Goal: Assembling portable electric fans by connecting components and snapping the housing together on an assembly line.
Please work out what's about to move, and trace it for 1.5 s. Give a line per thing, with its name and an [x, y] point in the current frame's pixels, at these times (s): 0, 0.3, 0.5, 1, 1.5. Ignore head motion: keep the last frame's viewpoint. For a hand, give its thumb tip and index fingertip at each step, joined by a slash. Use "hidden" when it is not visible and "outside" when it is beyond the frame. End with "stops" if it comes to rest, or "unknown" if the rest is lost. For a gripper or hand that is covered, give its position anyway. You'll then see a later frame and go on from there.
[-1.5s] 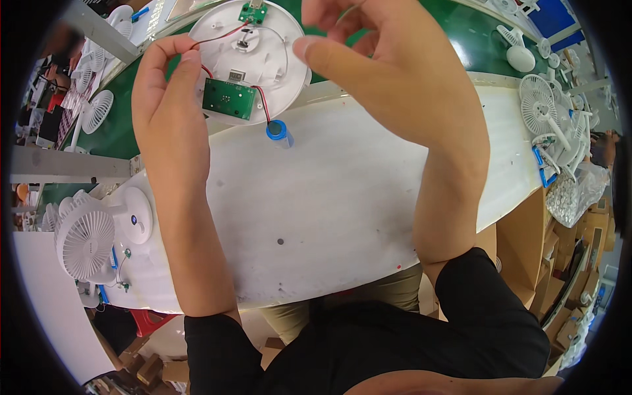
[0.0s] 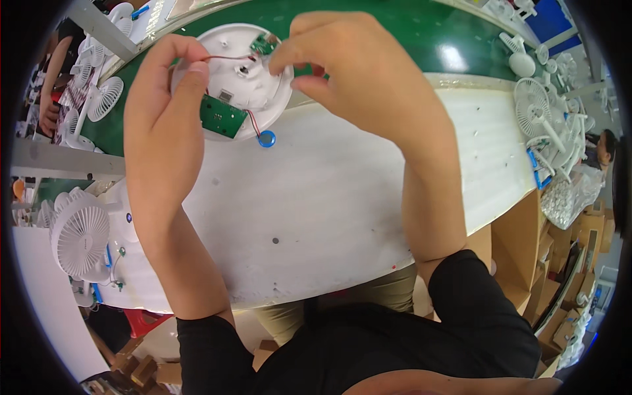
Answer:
white round fan base with wired circuit boards and blue battery: [235, 81] [268, 77] [277, 77] [280, 70] [267, 72]
left hand: [200, 68]/[210, 60] [243, 71]/[252, 68] [254, 69]/[261, 68] [278, 74]/[275, 63] [251, 82]/[248, 67]
right hand: [314, 75]/[288, 60] [329, 68]/[311, 57] [330, 68]/[315, 60] [303, 52]/[287, 39] [287, 53]/[273, 46]

